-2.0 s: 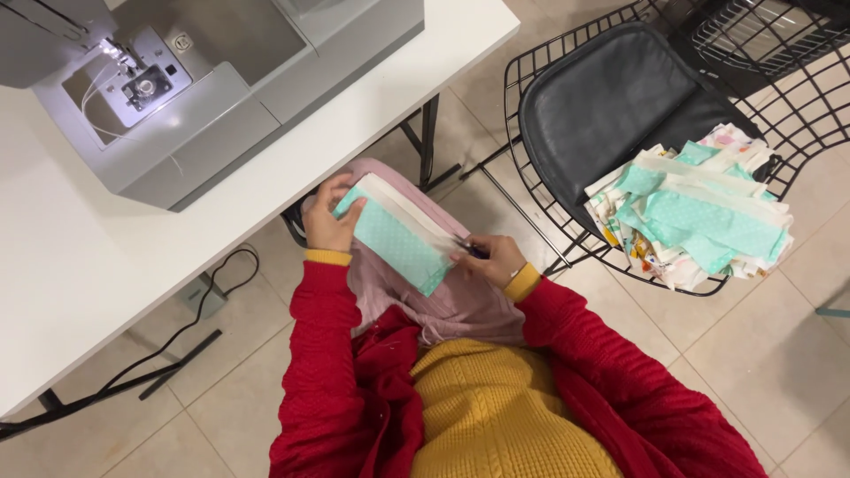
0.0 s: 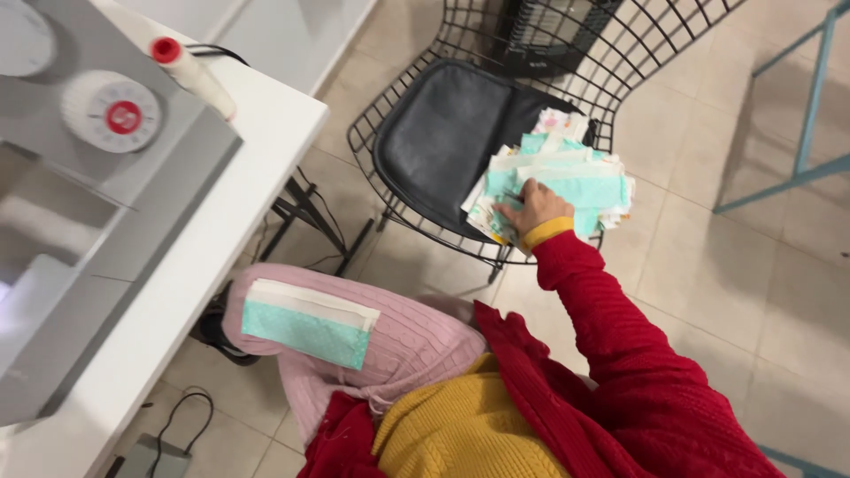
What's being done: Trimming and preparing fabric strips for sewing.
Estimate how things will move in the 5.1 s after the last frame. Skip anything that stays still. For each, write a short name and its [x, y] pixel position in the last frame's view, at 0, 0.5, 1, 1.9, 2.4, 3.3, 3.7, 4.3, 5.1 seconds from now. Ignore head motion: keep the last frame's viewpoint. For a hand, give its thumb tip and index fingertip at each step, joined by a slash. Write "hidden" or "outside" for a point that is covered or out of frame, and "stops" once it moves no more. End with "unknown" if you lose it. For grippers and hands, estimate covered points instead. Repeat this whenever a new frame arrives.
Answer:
black thread snips: hidden [564, 164] [451, 341] [419, 325] [435, 295] [454, 274] [459, 276] [467, 275] [477, 269]
mint and white fabric strip: [558, 182] [545, 193] [388, 334] [379, 341] [386, 325] [395, 323] [397, 326] [403, 325] [408, 324]
right hand: [499, 203]/[526, 199] [541, 162]/[550, 160] [461, 342]/[424, 333] [399, 346]/[378, 277] [411, 303]/[402, 287] [426, 288]/[422, 282] [428, 294]/[424, 283] [435, 292]/[432, 285] [441, 285]/[438, 280]

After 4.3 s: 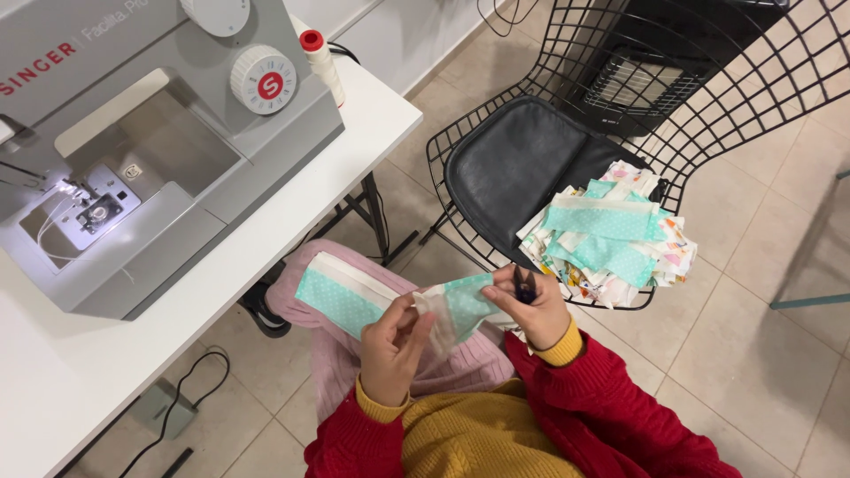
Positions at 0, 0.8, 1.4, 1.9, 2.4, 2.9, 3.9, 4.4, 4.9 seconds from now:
black thread snips: [523, 284] [535, 281] [534, 281] [538, 281] [548, 276] [525, 268] [470, 321] stops
left hand: [430, 313]/[428, 294] [428, 311]/[432, 303] [428, 310]/[432, 303] [430, 309]/[435, 301] [433, 308]/[437, 297] [439, 314]/[444, 310] [446, 320]/[447, 309] [450, 324]/[451, 312] [452, 324]/[450, 312]
right hand: [489, 293]/[488, 286] [497, 288]/[495, 282] [497, 288]/[494, 282] [500, 287]/[497, 282] [509, 280]/[508, 277] [510, 268]/[503, 263] [469, 329]/[476, 337] [478, 326]/[478, 342] [483, 324]/[478, 340]

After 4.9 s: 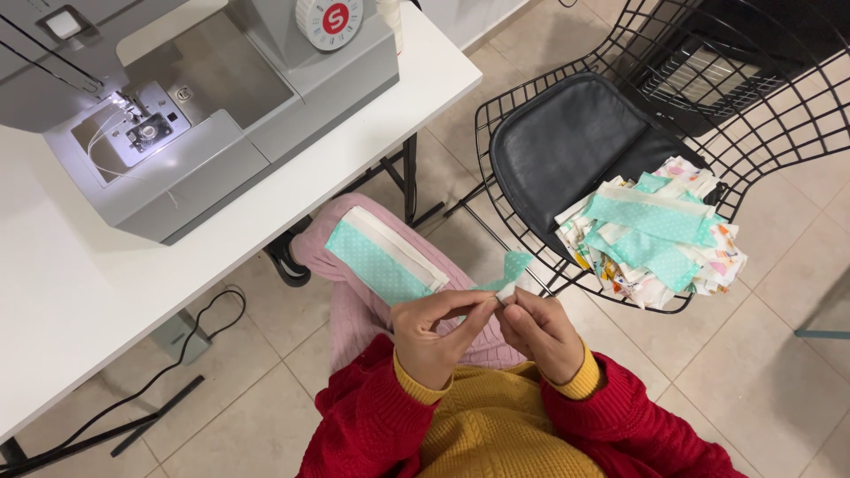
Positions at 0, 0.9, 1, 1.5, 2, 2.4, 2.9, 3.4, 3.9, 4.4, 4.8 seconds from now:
black thread snips: [505, 304] [593, 276] [598, 275] [511, 310] [525, 301] [528, 303] [508, 316] [506, 310] [510, 313] [514, 313] [516, 309]
mint and white fabric strip: [506, 280] [505, 303] [503, 287] [490, 356] [460, 332] [467, 331] [445, 301] [447, 303] [447, 312] [452, 320] [458, 321]
left hand: [488, 304]/[487, 291] [471, 306]/[464, 291] [459, 298]/[453, 286] [486, 327]/[481, 302] [463, 303]/[459, 293] [470, 307]/[467, 291] [457, 291]/[463, 282] [462, 295]/[469, 281] [469, 301]/[470, 284] [474, 304]/[476, 288] [476, 306]/[480, 288]
right hand: [512, 308]/[503, 323] [551, 277]/[565, 266] [558, 270]/[574, 257] [479, 331]/[483, 285] [500, 298]/[500, 292] [503, 297]/[503, 295] [492, 316]/[496, 294] [483, 320]/[485, 300] [487, 321]/[487, 312] [491, 321]/[493, 317] [496, 308]/[498, 322]

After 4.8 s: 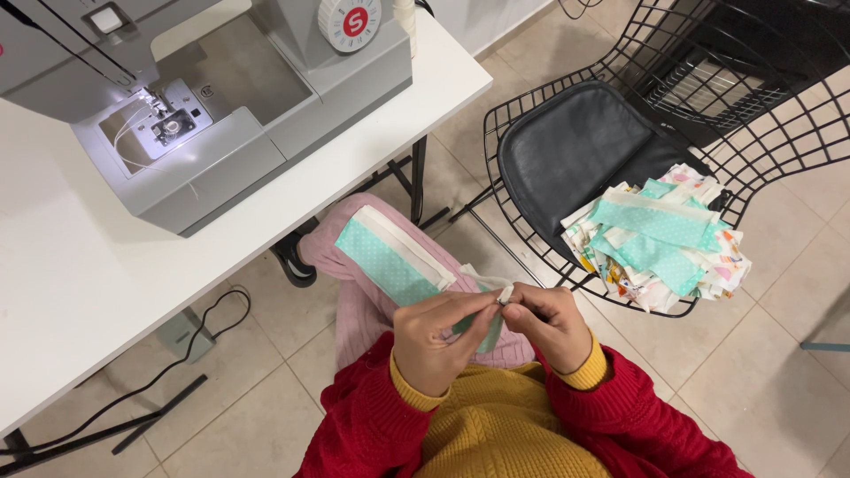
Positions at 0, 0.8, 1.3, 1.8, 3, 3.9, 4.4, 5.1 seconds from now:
black thread snips: [526, 311] [465, 282] [583, 237] [649, 227] [752, 220] [597, 247] [500, 329] [545, 254]
mint and white fabric strip: [487, 308] [403, 272] [414, 252] [414, 252] [399, 260] [385, 241] stops
mint and white fabric strip: [656, 218] [656, 218] [656, 218] [664, 213] [696, 205] [551, 226] [480, 282] [507, 281]
left hand: [490, 305]/[494, 287] [361, 247]/[366, 241] [347, 228]/[320, 209] [405, 242]/[388, 218] [349, 238]/[358, 235] [383, 244]/[387, 239] [445, 262]/[455, 236] [467, 292]/[476, 247]
right hand: [507, 309]/[508, 323] [450, 302]/[448, 288] [570, 238]/[571, 225] [655, 231]/[652, 221] [746, 218]/[749, 215] [602, 229]/[586, 216] [494, 316]/[477, 303] [504, 271]/[504, 253]

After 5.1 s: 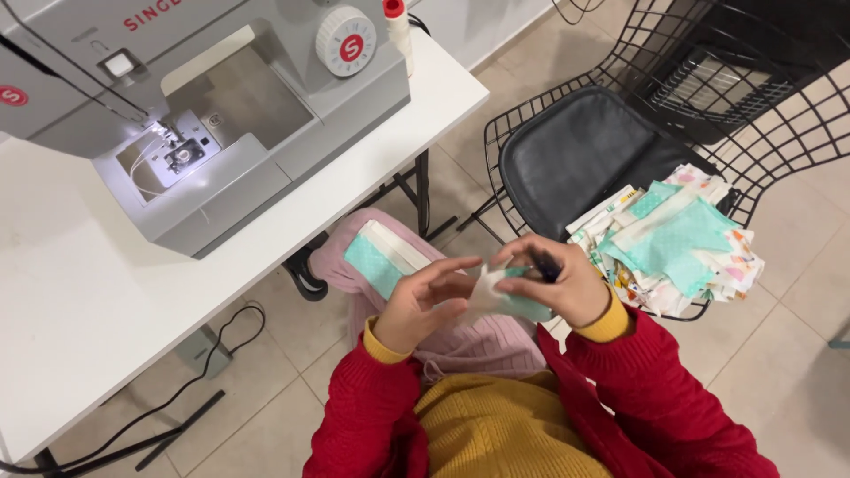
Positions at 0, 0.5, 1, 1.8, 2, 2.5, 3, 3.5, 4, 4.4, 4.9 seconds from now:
black thread snips: [545, 264] [566, 249] [497, 311] [503, 307] [502, 305] [505, 307] [553, 303] [584, 270] [522, 303] [533, 292] [533, 290]
mint and white fabric strip: [505, 293] [474, 299] [485, 266] [490, 277] [492, 278] [495, 280] [494, 286] [486, 286] [478, 342] [469, 319] [470, 317]
left hand: [468, 304]/[476, 260] [465, 287]/[471, 278] [464, 291]/[472, 280] [479, 299]/[483, 286] [481, 303]/[486, 287] [483, 303]/[487, 287] [481, 298]/[486, 285] [463, 303]/[453, 287] [495, 322]/[484, 301] [474, 305]/[470, 293] [466, 292]/[470, 286]
right hand: [505, 282]/[504, 264] [546, 263]/[528, 247] [490, 316]/[485, 318] [502, 310]/[489, 319] [507, 309]/[491, 319] [515, 307]/[507, 330] [516, 317]/[516, 303] [546, 270]/[550, 257] [484, 319]/[480, 286] [494, 299]/[502, 290] [499, 297]/[504, 287]

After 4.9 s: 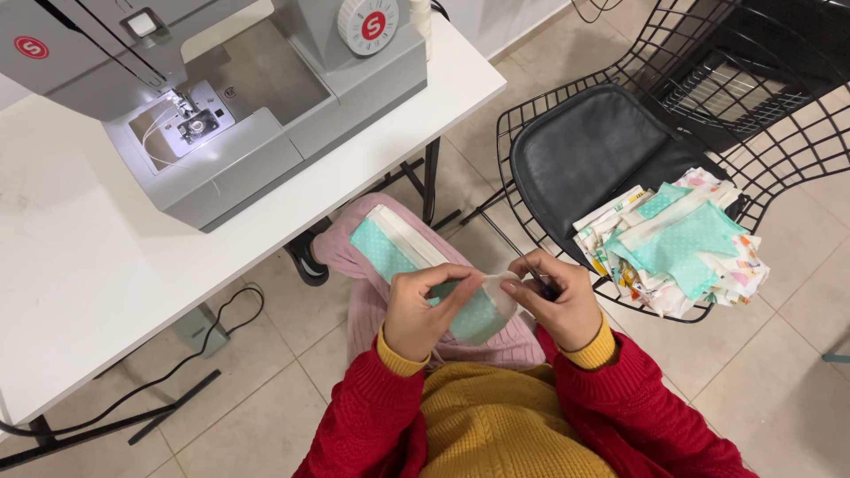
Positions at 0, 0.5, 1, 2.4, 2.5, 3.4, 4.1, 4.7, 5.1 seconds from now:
black thread snips: [543, 283] [545, 278] [522, 307] [522, 306] [522, 306] [516, 293] [521, 253] [640, 253] [626, 254]
mint and white fabric strip: [481, 307] [479, 305] [478, 306] [484, 305] [484, 305] [474, 323] [401, 265] [419, 260] [419, 260]
mint and white fabric strip: [677, 239] [677, 239] [677, 239] [677, 239] [677, 239] [677, 239] [677, 239] [699, 226] [633, 210]
left hand: [477, 281]/[480, 276] [484, 287]/[484, 280] [478, 287]/[483, 278] [487, 295]/[490, 284] [489, 294]/[492, 283] [469, 298]/[471, 296] [358, 222]/[350, 214] [389, 230]/[380, 211] [499, 259]/[538, 271]
right hand: [508, 289]/[514, 279] [516, 280]/[518, 274] [500, 314]/[504, 297] [505, 313]/[510, 317] [507, 311]/[511, 317] [503, 325]/[485, 263] [510, 262]/[517, 242] [639, 257]/[646, 244] [612, 249]/[607, 227]

